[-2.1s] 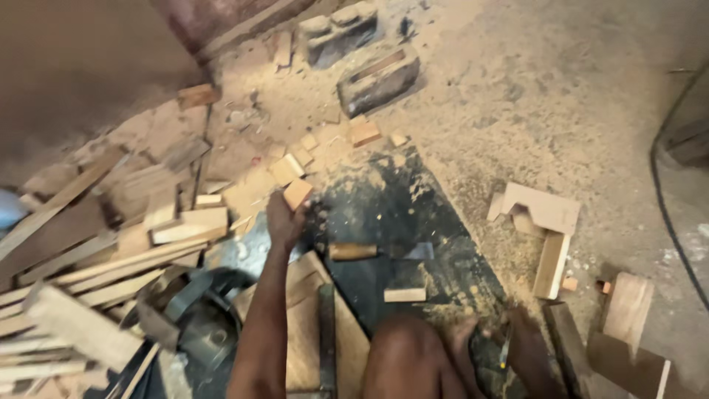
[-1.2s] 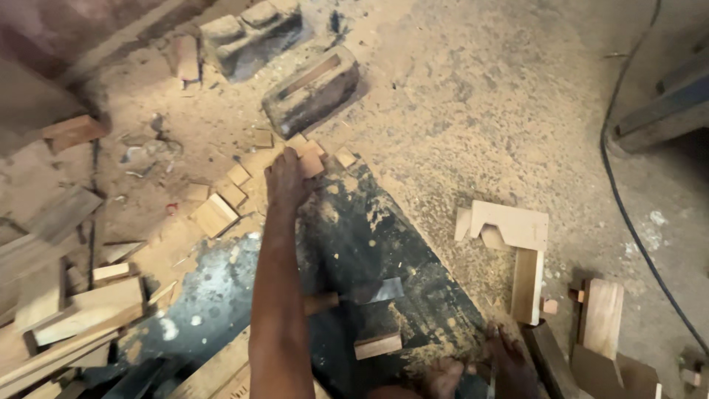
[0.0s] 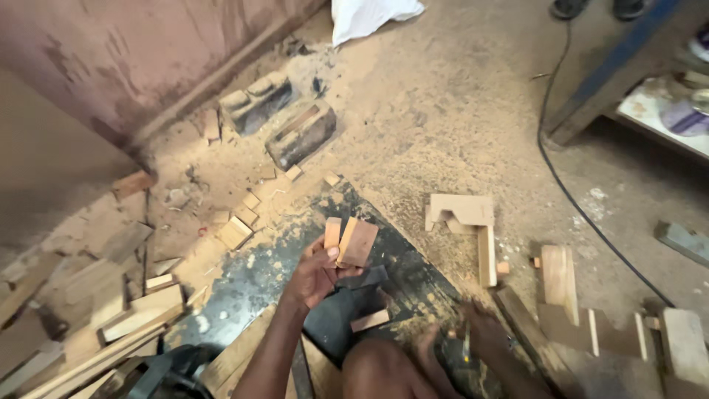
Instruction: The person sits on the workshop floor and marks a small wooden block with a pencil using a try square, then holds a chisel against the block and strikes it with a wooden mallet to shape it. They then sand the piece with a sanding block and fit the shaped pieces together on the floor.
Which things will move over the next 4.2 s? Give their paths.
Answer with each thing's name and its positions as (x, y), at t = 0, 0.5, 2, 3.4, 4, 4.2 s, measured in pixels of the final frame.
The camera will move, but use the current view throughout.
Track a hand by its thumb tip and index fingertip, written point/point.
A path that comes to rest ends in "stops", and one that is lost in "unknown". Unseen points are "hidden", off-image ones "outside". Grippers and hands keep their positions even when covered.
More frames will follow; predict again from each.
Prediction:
pale wooden block: (332, 234) (331, 295) hidden hidden hidden hidden
reddish wooden block: (358, 242) (367, 294) (434, 354) stops
wooden-handled chisel: (357, 282) (357, 282) (357, 282) (321, 295) (335, 286) (392, 327)
dark wooden mallet bar: (532, 341) (532, 341) (532, 341) (524, 357) outside outside
yellow pencil: (466, 344) (511, 374) outside (573, 389) hidden hidden
left hand: (335, 251)/(347, 233) (352, 324)/(325, 287) (420, 362)/(413, 331) (305, 279)/(284, 305) (313, 276)/(305, 262) (365, 305)/(360, 283)
right hand: (455, 327)/(460, 295) (497, 340)/(495, 344) outside outside/(557, 372) outside outside

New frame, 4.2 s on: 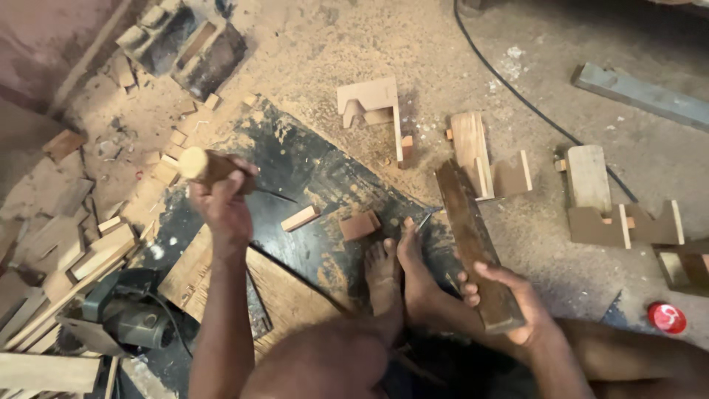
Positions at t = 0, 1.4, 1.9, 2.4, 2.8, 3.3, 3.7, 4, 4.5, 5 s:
wooden-handled chisel: (227, 175) (378, 183) (378, 182) (379, 184) (378, 183) (378, 180) (382, 184) (374, 184) (359, 190) (363, 184)
dark wooden mallet bar: (477, 246) (468, 271) (467, 270) (464, 270) (464, 270) (464, 271) (462, 265) (470, 190) (403, 195) (403, 185)
left hand: (236, 176)/(226, 156) (401, 199)/(395, 191) (402, 199)/(396, 190) (402, 200)/(396, 190) (401, 200)/(396, 190) (399, 200)/(394, 187) (400, 204)/(397, 190) (396, 204)/(391, 189) (395, 201)/(390, 180) (391, 202)/(386, 176)
right hand: (481, 268)/(459, 258) (474, 312)/(471, 309) (472, 314)/(469, 312) (469, 311)/(466, 308) (467, 312)/(465, 306) (465, 312)/(466, 308) (467, 317)/(463, 301) (473, 293)/(491, 233) (474, 274)/(471, 206) (478, 265)/(462, 193)

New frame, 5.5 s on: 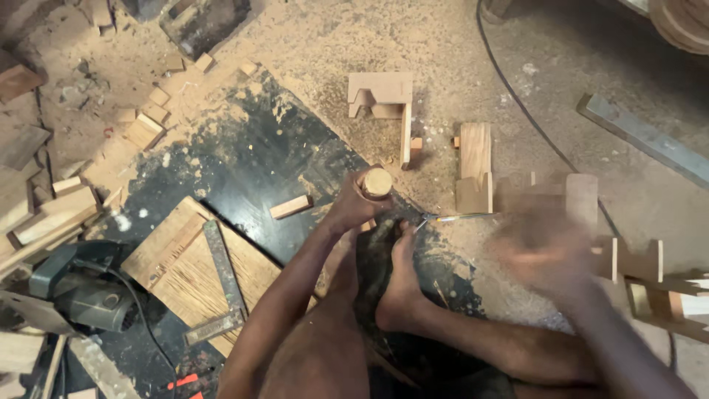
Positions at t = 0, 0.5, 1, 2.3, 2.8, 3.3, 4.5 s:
dark wooden mallet bar: (543, 222) (650, 223) (665, 203) (484, 205) (469, 197) (545, 155) (614, 142)
left hand: (391, 202)/(389, 188) (390, 201)/(386, 190) (391, 200)/(387, 187) (396, 196)/(392, 184) (401, 211)/(398, 195) (399, 214)/(394, 200) (395, 213)/(389, 201)
right hand: (473, 263)/(486, 168) (557, 218)/(600, 168) (547, 218)/(578, 196) (486, 293)/(516, 218) (478, 292)/(506, 217) (516, 286)/(556, 230) (509, 271)/(544, 214)

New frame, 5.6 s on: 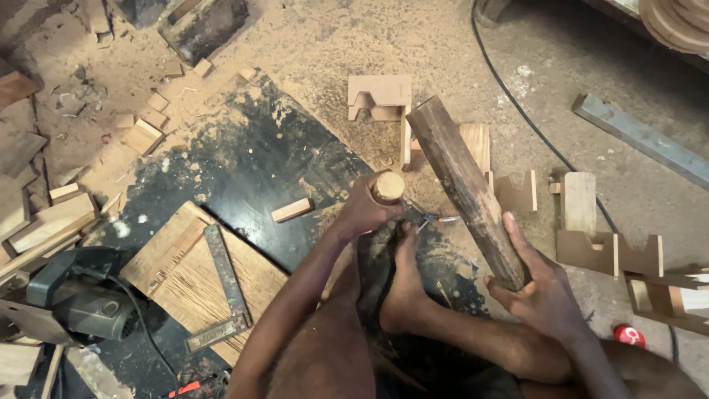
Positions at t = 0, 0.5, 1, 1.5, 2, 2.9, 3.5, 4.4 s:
wooden-handled chisel: (388, 186) (387, 182) (388, 192) (384, 194) (383, 193) (392, 200) (387, 188) (384, 197)
dark wooden mallet bar: (469, 194) (468, 195) (461, 184) (453, 177) (449, 180) (513, 144) (502, 155) (435, 199)
right hand: (488, 284)/(510, 213) (487, 285)/(509, 212) (488, 283)/(512, 207) (488, 273)/(505, 204) (505, 278)/(514, 209) (497, 271)/(558, 203) (493, 278)/(547, 205) (487, 287)/(494, 216)

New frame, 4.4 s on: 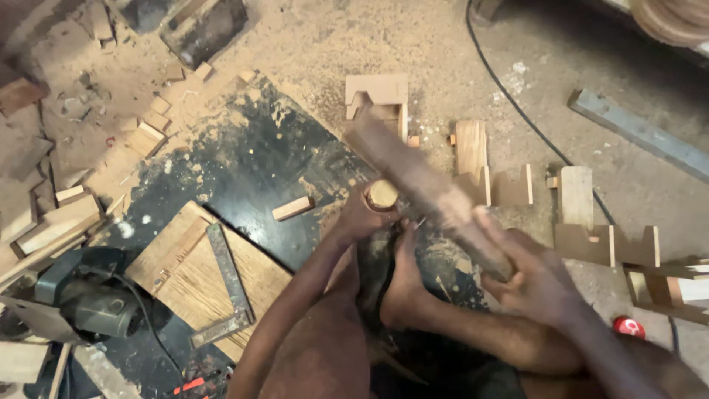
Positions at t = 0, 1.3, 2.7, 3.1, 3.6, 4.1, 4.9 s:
wooden-handled chisel: (382, 195) (380, 202) (401, 214) (319, 194) (283, 219) (284, 224) (290, 223)
dark wooden mallet bar: (430, 194) (426, 210) (448, 228) stops
left hand: (404, 215)/(400, 199) (401, 219)/(398, 203) (418, 229)/(411, 213) (359, 188)/(342, 184) (322, 210)/(304, 205) (325, 216)/(305, 211) (332, 217)/(313, 212)
right hand: (484, 281)/(489, 211) (481, 283)/(473, 217) (452, 278)/(475, 233) (418, 231)/(426, 203) (371, 235)/(371, 211) (371, 227)/(368, 213) (371, 236)/(369, 216)

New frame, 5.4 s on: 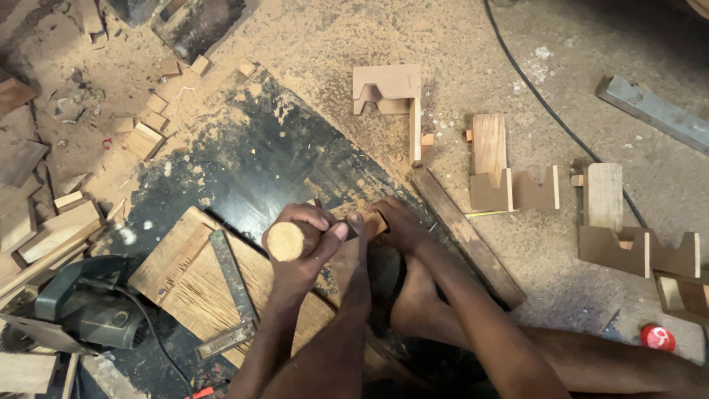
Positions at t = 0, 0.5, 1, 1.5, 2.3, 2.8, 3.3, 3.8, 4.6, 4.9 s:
wooden-handled chisel: (297, 238) (308, 236) (388, 202) (406, 191) (415, 202) (403, 186) (404, 190) (405, 190) (399, 186) (391, 189)
dark wooden mallet bar: (468, 237) (468, 237) (468, 237) (465, 230) (466, 232) (467, 233) (468, 233) (466, 233) (608, 228) (428, 204)
left hand: (343, 230)/(323, 226) (351, 227)/(334, 223) (419, 211)/(405, 204) (426, 206)/(420, 192) (428, 217)/(425, 194) (420, 205)/(416, 190) (419, 207)/(414, 192) (420, 207)/(418, 192) (417, 204)/(411, 190) (417, 202)/(410, 181)
right hand: (378, 240)/(372, 210) (376, 235)/(368, 213) (438, 248)/(453, 211) (465, 265)/(479, 230) (464, 265)/(480, 229) (461, 265)/(482, 231) (462, 267)/(482, 234) (459, 264)/(474, 244) (546, 277)/(558, 235) (484, 253)/(498, 208)

